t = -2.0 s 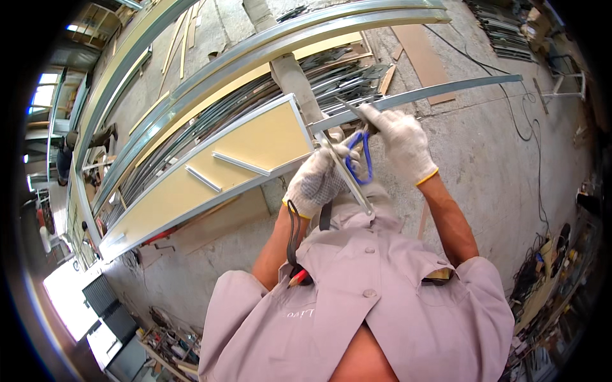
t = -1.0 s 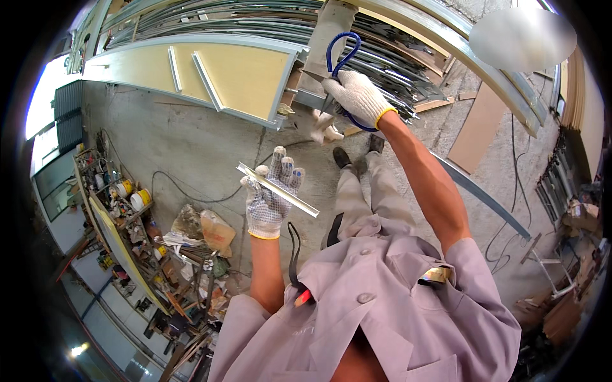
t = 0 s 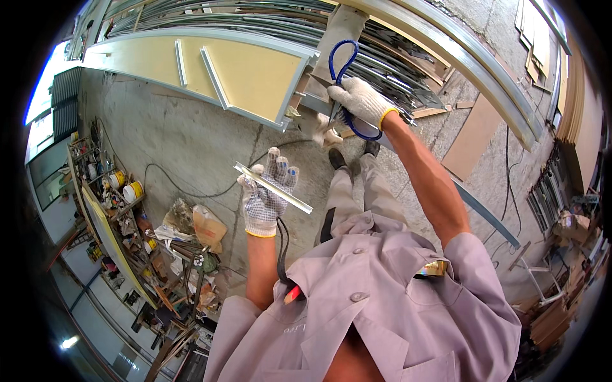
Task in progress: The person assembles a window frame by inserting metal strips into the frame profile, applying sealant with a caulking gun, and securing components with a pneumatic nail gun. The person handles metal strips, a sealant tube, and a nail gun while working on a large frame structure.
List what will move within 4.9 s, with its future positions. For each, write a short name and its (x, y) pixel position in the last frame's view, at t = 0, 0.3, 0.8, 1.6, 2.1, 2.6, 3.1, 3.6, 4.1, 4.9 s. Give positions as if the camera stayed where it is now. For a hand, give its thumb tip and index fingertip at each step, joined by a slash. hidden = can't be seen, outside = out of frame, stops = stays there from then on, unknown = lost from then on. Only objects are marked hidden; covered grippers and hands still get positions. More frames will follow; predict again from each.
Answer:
blue-handled scissors: (340, 93) (344, 90) (349, 82) (340, 78) (340, 77) (367, 105) (319, 117) (316, 118) (314, 122) (312, 127)
short aluminium strip: (274, 187) (273, 186) (275, 196) (279, 196) (278, 189) (281, 194) (278, 206) (273, 208) (273, 199) (269, 196)
left hand: (237, 181)/(254, 170) (236, 181)/(252, 169) (240, 189)/(255, 179) (244, 191)/(259, 180) (242, 185)/(256, 175) (248, 191)/(262, 179) (246, 200)/(259, 190) (243, 201)/(257, 194) (242, 190)/(255, 183) (240, 187)/(255, 179)
right hand: (330, 89)/(342, 96) (335, 88)/(345, 95) (338, 82)/(348, 89) (328, 79)/(338, 82) (328, 81)/(340, 88) (355, 109)/(365, 118) (311, 115)/(322, 120) (308, 117)/(316, 122) (305, 122)/(315, 131) (305, 123)/(311, 129)

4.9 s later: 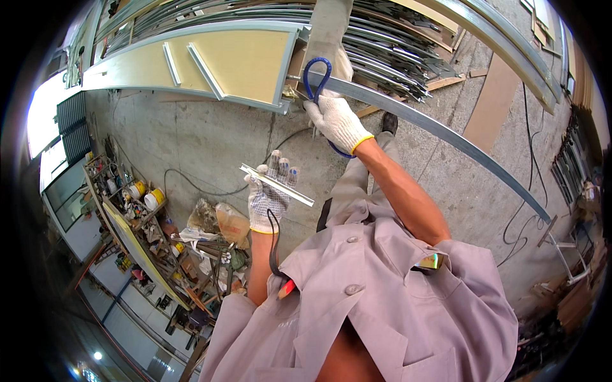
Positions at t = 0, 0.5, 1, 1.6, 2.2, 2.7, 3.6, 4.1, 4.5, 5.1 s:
blue-handled scissors: (317, 106) (320, 111) (323, 103) (328, 105) (309, 112) (312, 110) (317, 121) (317, 122) (318, 122) (319, 115)
short aluminium strip: (277, 185) (276, 176) (276, 186) (278, 194) (286, 190) (286, 189) (282, 192) (281, 191) (279, 189) (272, 204)
left hand: (245, 179)/(260, 169) (241, 172)/(257, 161) (244, 184)/(258, 174) (247, 189)/(261, 180) (256, 183)/(271, 176) (256, 183)/(270, 175) (252, 186)/(267, 178) (251, 184)/(266, 177) (249, 183)/(263, 175) (244, 201)/(255, 192)
right hand: (307, 103)/(315, 109) (311, 113)/(321, 121) (314, 107)/(323, 110) (317, 104)/(324, 110) (303, 113)/(313, 117) (307, 111)/(317, 113) (307, 120)/(311, 131) (306, 120)/(311, 130) (307, 115)/(311, 129) (305, 108)/(308, 123)

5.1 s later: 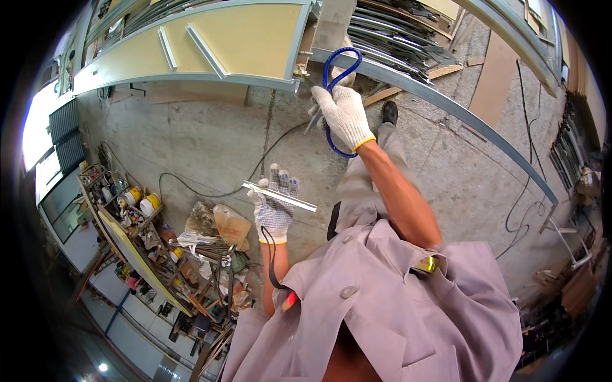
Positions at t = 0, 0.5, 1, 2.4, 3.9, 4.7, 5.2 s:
blue-handled scissors: (330, 98) (359, 83) (365, 90) (332, 66) (333, 113) (345, 27) (346, 29)
short aluminium strip: (280, 197) (268, 228) (275, 209) (274, 204) (262, 202) (283, 191) (289, 186)
left hand: (249, 196)/(260, 185) (240, 229)/(247, 220) (244, 210)/(254, 200) (246, 202)/(255, 192) (234, 199)/(245, 190) (253, 185)/(266, 177) (258, 180)/(272, 172)
right hand: (316, 90)/(318, 107) (347, 71)/(345, 91) (352, 84)/(349, 89) (309, 66)/(324, 66) (326, 102)/(322, 109) (338, 21)/(350, 34) (341, 23)/(348, 39)

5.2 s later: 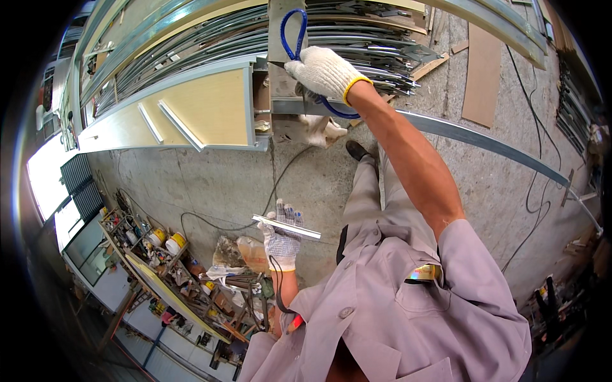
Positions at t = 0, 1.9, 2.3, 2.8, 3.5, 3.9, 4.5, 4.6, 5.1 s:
blue-handled scissors: (300, 68) (300, 73) (300, 73) (299, 77) (315, 56) (297, 101) (289, 103) (288, 103) (294, 96)
short aluminium strip: (287, 226) (284, 222) (290, 219) (291, 217) (300, 220) (304, 213) (302, 213) (302, 214) (296, 225)
left hand: (258, 226)/(269, 216) (255, 220)/(267, 211) (261, 216)/(272, 208) (262, 214)/(274, 206) (271, 220)/(282, 211) (275, 213)/(287, 203) (273, 212)/(285, 204) (273, 213)/(285, 206) (268, 226)/(280, 217)
right hand: (291, 65)/(306, 76) (291, 69)/(306, 82) (290, 71)/(303, 80) (287, 76)/(304, 88) (302, 55)/(317, 64) (288, 88)/(283, 106) (281, 91)/(286, 111) (279, 91)/(286, 110) (285, 78)/(292, 93)

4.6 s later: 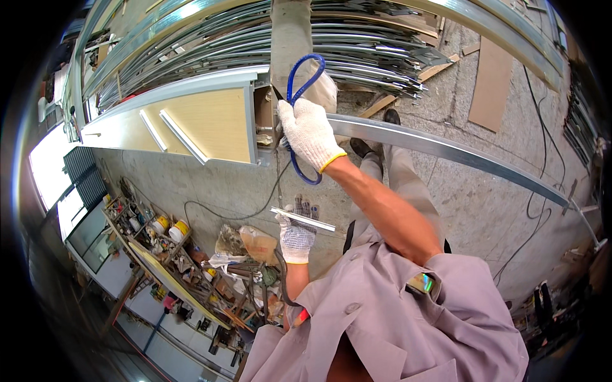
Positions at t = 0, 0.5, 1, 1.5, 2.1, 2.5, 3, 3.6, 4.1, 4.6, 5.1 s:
blue-handled scissors: (292, 115) (298, 108) (305, 95) (302, 94) (301, 97) (303, 100) (303, 98) (300, 95) (335, 100) (184, 100) (174, 110)
short aluminium strip: (303, 219) (298, 229) (300, 228) (300, 224) (301, 221) (298, 218) (301, 218) (301, 219) (300, 217) (303, 229) (277, 223)
left hand: (275, 217)/(287, 210) (271, 229)/(282, 220) (274, 228)/(283, 219) (275, 223)/(284, 215) (274, 219)/(285, 211) (272, 218)/(282, 210) (276, 217)/(284, 210) (276, 218)/(285, 210) (275, 216)/(284, 209) (281, 235)/(286, 225) (259, 222)/(263, 212)
right hand: (282, 104)/(290, 121) (289, 91)/(295, 105) (290, 88)/(305, 96) (288, 89)/(302, 93) (291, 97)/(304, 106) (294, 101)/(308, 108) (292, 95)/(304, 105) (291, 92)/(304, 104) (318, 101)/(331, 108) (170, 116)/(194, 113) (153, 108)/(153, 94)

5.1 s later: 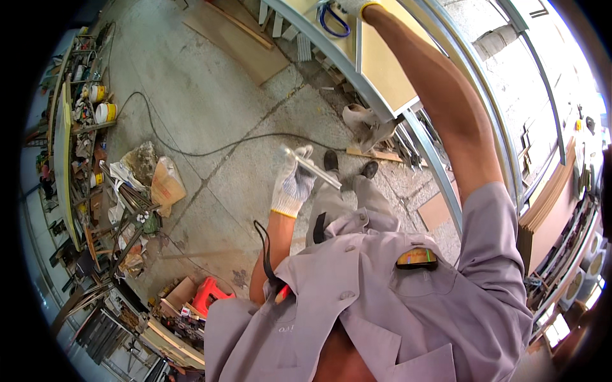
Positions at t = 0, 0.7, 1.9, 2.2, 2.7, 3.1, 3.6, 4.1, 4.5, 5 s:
blue-handled scissors: (332, 10) (346, 2) hidden hidden hidden hidden hidden hidden hidden hidden
short aluminium strip: (312, 167) (410, 149) (413, 107) (411, 107) (411, 106) stops
left hand: (295, 152)/(306, 148) (389, 140)/(393, 137) (401, 115)/(397, 114) (402, 114)/(395, 112) (401, 114)/(395, 112) (399, 113)/(393, 112) (398, 113)/(394, 113) (398, 112)/(394, 112) stops
right hand: outside (429, 170)/(424, 160) (427, 102)/(420, 105) (427, 99)/(421, 104) (425, 97)/(420, 103) (424, 99)/(416, 102) (422, 97)/(415, 101) (422, 95)/(419, 101) stops

